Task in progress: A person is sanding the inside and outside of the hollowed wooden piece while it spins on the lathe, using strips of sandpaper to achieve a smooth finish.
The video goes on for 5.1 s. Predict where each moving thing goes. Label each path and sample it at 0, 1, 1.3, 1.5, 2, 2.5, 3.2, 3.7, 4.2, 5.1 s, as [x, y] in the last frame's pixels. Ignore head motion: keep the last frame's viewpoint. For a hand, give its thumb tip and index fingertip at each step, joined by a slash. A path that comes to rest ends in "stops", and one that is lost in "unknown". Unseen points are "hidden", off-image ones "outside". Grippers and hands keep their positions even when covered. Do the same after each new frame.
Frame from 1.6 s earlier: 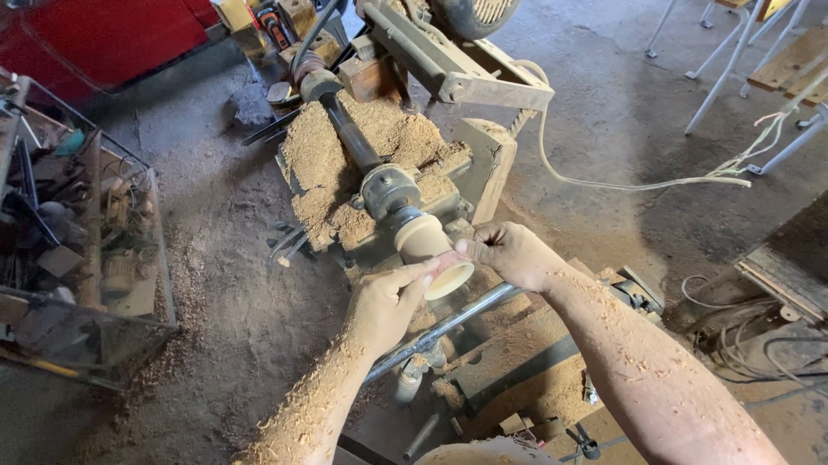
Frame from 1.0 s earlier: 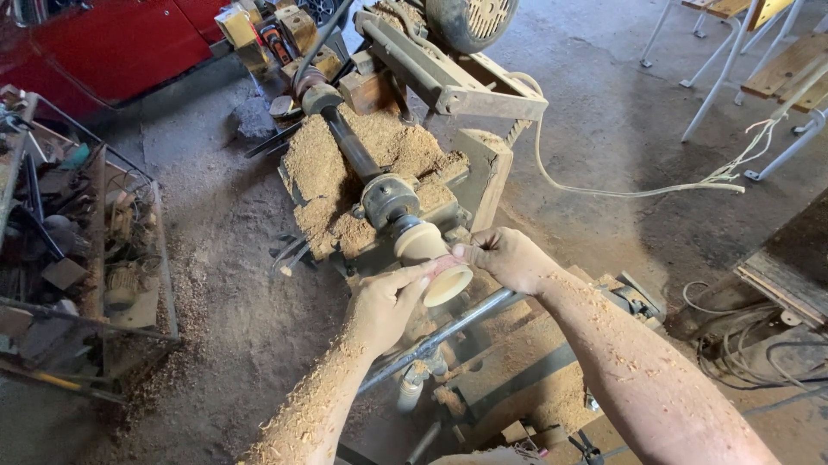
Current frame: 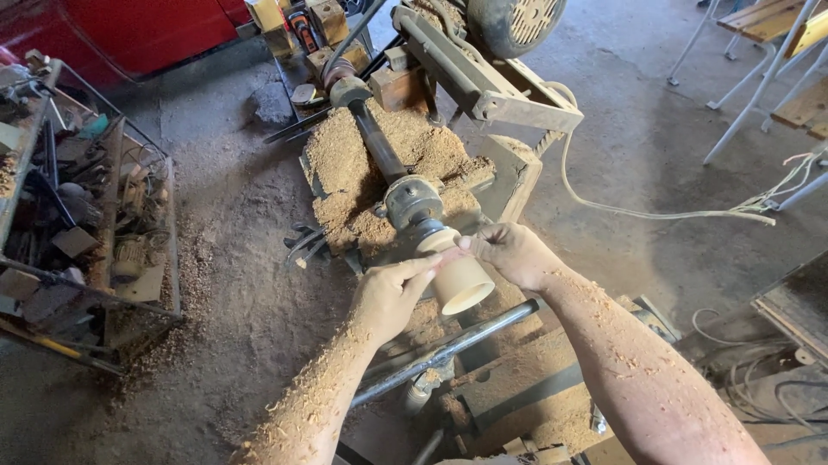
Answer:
reddish sandpaper strip: [452, 254] [437, 251] [440, 250] [439, 248] [440, 257] [453, 263] [439, 255] [439, 245] [444, 259] [407, 237]
left hand: [428, 273]/[442, 261] [415, 265]/[411, 289] [411, 263]/[410, 282] [415, 261]/[414, 280] [424, 267]/[421, 293] [429, 277]/[423, 306] [426, 264]/[421, 293] [418, 258]/[413, 288] [428, 271]/[419, 300] [373, 243]/[381, 254]
right hand: [448, 240]/[465, 260] [440, 235]/[461, 262] [454, 235]/[471, 259] [451, 233]/[468, 260] [452, 237]/[468, 264] [477, 244]/[494, 266] [445, 237]/[462, 265] [454, 228]/[470, 250] [451, 240]/[469, 261] [425, 208]/[443, 227]

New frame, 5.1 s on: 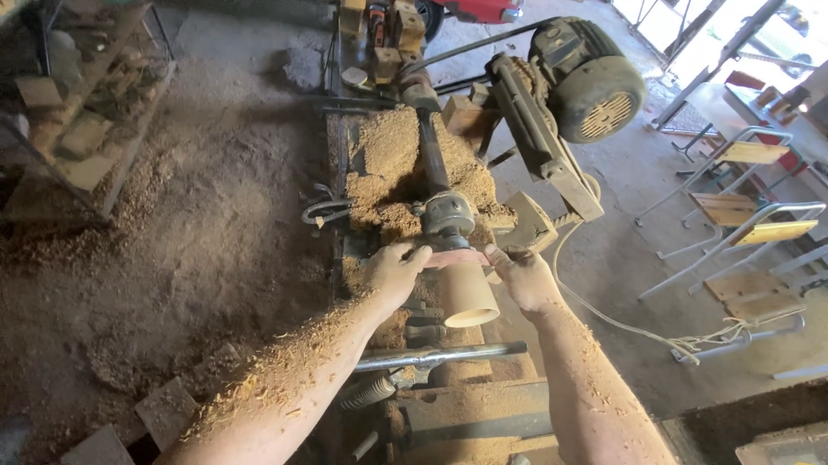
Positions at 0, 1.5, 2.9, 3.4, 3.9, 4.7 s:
reddish sandpaper strip: [455, 258] [465, 261] [473, 260] [459, 268] stops
left hand: [424, 250]/[421, 262] [461, 267]/[444, 238] [458, 269]/[444, 268] [440, 271]/[421, 285] [440, 271]/[425, 283] [451, 267]/[434, 274]
right hand: [486, 240]/[490, 263] [491, 260]/[496, 270] [490, 257]/[497, 253] [476, 261]/[490, 268] [497, 265]/[490, 270] [475, 270]/[487, 264]

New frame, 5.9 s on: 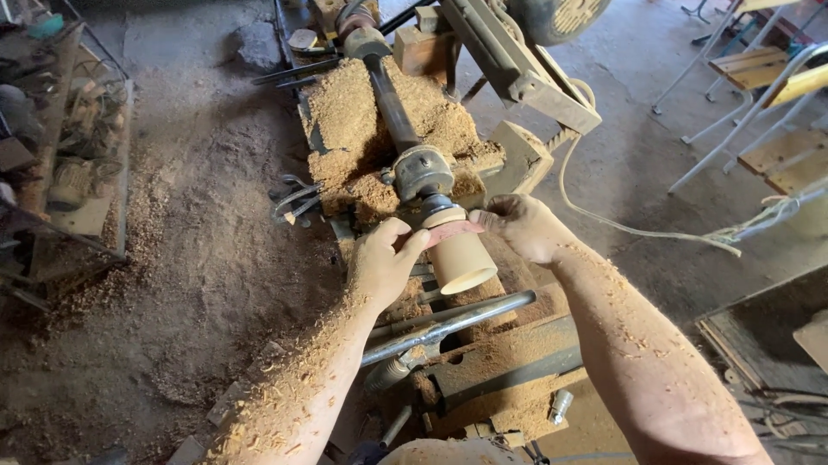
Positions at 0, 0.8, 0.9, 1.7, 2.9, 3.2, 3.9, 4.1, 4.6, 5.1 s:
reddish sandpaper strip: [452, 230] [453, 231] [453, 231] [457, 238] [461, 249] [463, 259] [451, 239] [448, 234] [451, 235] [452, 242]
left hand: [428, 232]/[413, 235] [428, 239]/[417, 256] [429, 240]/[419, 258] [433, 242]/[423, 268] [430, 257]/[420, 281] [434, 267]/[416, 293] [425, 248]/[412, 271] [424, 246]/[410, 270] [420, 242]/[410, 263] [423, 248]/[412, 270]
right hand: [462, 213]/[475, 225] [472, 219]/[480, 232] [468, 214]/[475, 231] [474, 227]/[483, 247] [482, 233]/[492, 251] [482, 250]/[491, 266] [472, 228]/[480, 242] [470, 222]/[476, 236] [469, 228]/[476, 241] [471, 233]/[479, 247]

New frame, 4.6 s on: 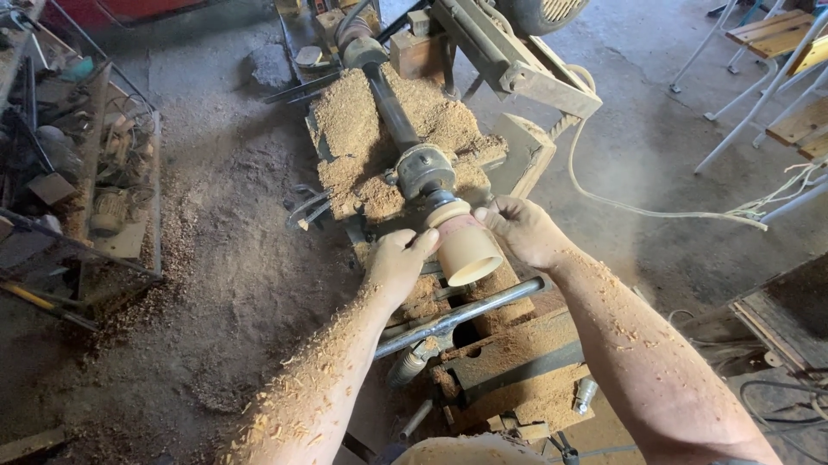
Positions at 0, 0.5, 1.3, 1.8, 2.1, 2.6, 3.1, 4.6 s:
reddish sandpaper strip: [457, 223] [458, 229] [497, 343] [482, 252] [482, 256] [473, 255] [473, 255] [490, 296]
left hand: [426, 232]/[419, 253] [430, 237]/[421, 260] [499, 360]/[505, 382] [503, 377]/[518, 380] [477, 372]/[491, 375] [470, 374]/[484, 373] [457, 356]/[469, 352] [468, 342]/[461, 352]
right hand: [474, 215]/[483, 228] [476, 220]/[485, 233] [494, 306]/[473, 310] [476, 257]/[502, 267] [475, 251]/[495, 267] [476, 254]/[493, 275] [474, 254]/[495, 275] [508, 282]/[470, 279]

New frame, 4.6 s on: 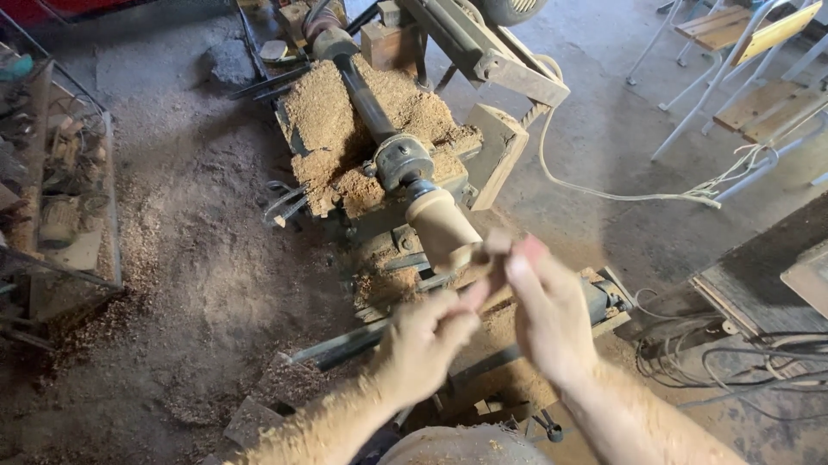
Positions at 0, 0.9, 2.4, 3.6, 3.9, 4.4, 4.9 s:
reddish sandpaper strip: [498, 274] [418, 214] [428, 224] [452, 234] [452, 240] [451, 232] [443, 219]
left hand: [477, 322]/[469, 333] [419, 218]/[408, 217] [425, 224]/[414, 244] [440, 236]/[427, 257] [437, 238]/[425, 265] [435, 235]/[420, 260] [421, 224]/[407, 246]
right hand: [519, 257]/[477, 257] [429, 248]/[431, 214] [435, 245]/[442, 216] [454, 265]/[457, 231] [454, 271]/[457, 235] [467, 220]/[474, 214] [456, 205]/[469, 213]

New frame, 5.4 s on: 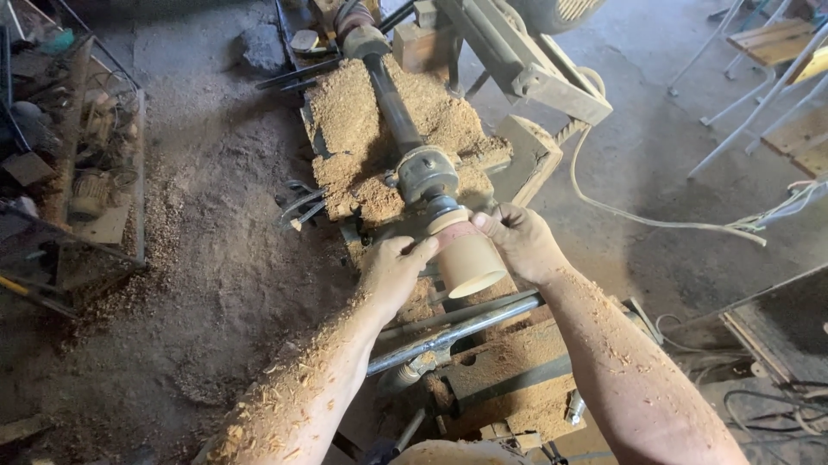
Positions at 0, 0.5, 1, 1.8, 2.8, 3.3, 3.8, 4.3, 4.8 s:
reddish sandpaper strip: [455, 232] [465, 241] [460, 232] [467, 255] [436, 228] [429, 226] [432, 236] [427, 237] [450, 234]
left hand: [430, 239]/[421, 263] [452, 244]/[431, 283] [430, 238]/[416, 270] [457, 265]/[434, 305] [418, 234]/[412, 236] [412, 226]/[408, 228] [399, 239]/[399, 235] [395, 236]/[398, 239] [425, 239]/[429, 242]
right hand: [471, 219]/[485, 237] [477, 228]/[492, 246] [474, 219]/[489, 233] [484, 245]/[498, 259] [458, 227]/[481, 216] [451, 225]/[468, 217] [444, 220]/[468, 233] [475, 228]/[462, 216] [478, 206]/[499, 228]

